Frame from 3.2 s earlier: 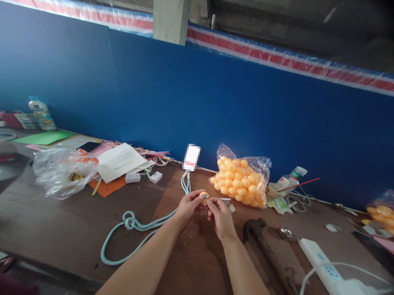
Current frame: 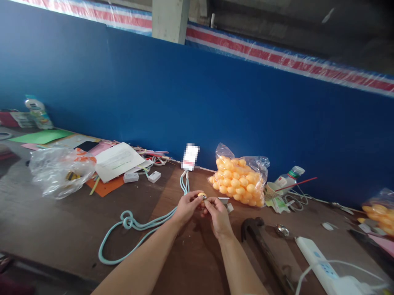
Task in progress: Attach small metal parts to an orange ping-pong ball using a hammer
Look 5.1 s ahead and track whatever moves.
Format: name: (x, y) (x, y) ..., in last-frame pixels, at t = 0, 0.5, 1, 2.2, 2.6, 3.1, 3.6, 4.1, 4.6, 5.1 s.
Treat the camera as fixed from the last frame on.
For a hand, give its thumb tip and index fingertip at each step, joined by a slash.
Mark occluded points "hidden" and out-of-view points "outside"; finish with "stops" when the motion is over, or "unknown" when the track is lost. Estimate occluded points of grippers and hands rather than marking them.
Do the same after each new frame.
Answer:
left hand: (204, 196)/(204, 193) (204, 197)/(204, 193) (204, 197)/(205, 194) (204, 196)/(205, 193) (204, 196)/(205, 192) (204, 197)/(204, 192) (202, 194)/(203, 191) (203, 196)/(203, 192) (196, 191)/(196, 192) (198, 192)/(198, 191)
right hand: (206, 201)/(207, 202) (206, 201)/(207, 203) (207, 200)/(206, 197) (206, 199)/(203, 196) (209, 198)/(203, 194) (207, 199)/(202, 198) (208, 199)/(203, 199) (210, 198)/(206, 196) (226, 205)/(223, 206) (223, 208)/(220, 209)

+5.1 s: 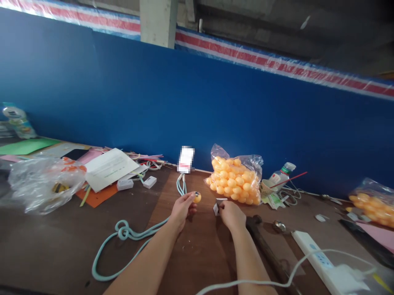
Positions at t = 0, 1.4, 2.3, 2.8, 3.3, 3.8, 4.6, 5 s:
right hand: (221, 208)/(218, 210) (210, 201)/(209, 200) (208, 201)/(206, 205) (206, 204)/(207, 204) (203, 205)/(204, 205) (205, 204)/(206, 205) (208, 201)/(206, 199) (210, 201)/(207, 199)

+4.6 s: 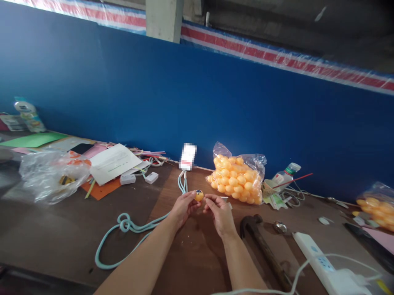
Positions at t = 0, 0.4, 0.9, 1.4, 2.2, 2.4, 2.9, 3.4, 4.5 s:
right hand: (208, 199)/(206, 197) (210, 198)/(208, 197) (211, 199)/(210, 196) (211, 198)/(211, 197) (212, 197)/(211, 198) (213, 198)/(213, 199) (217, 196)/(218, 196) (211, 199)/(210, 197) (209, 199)/(207, 200)

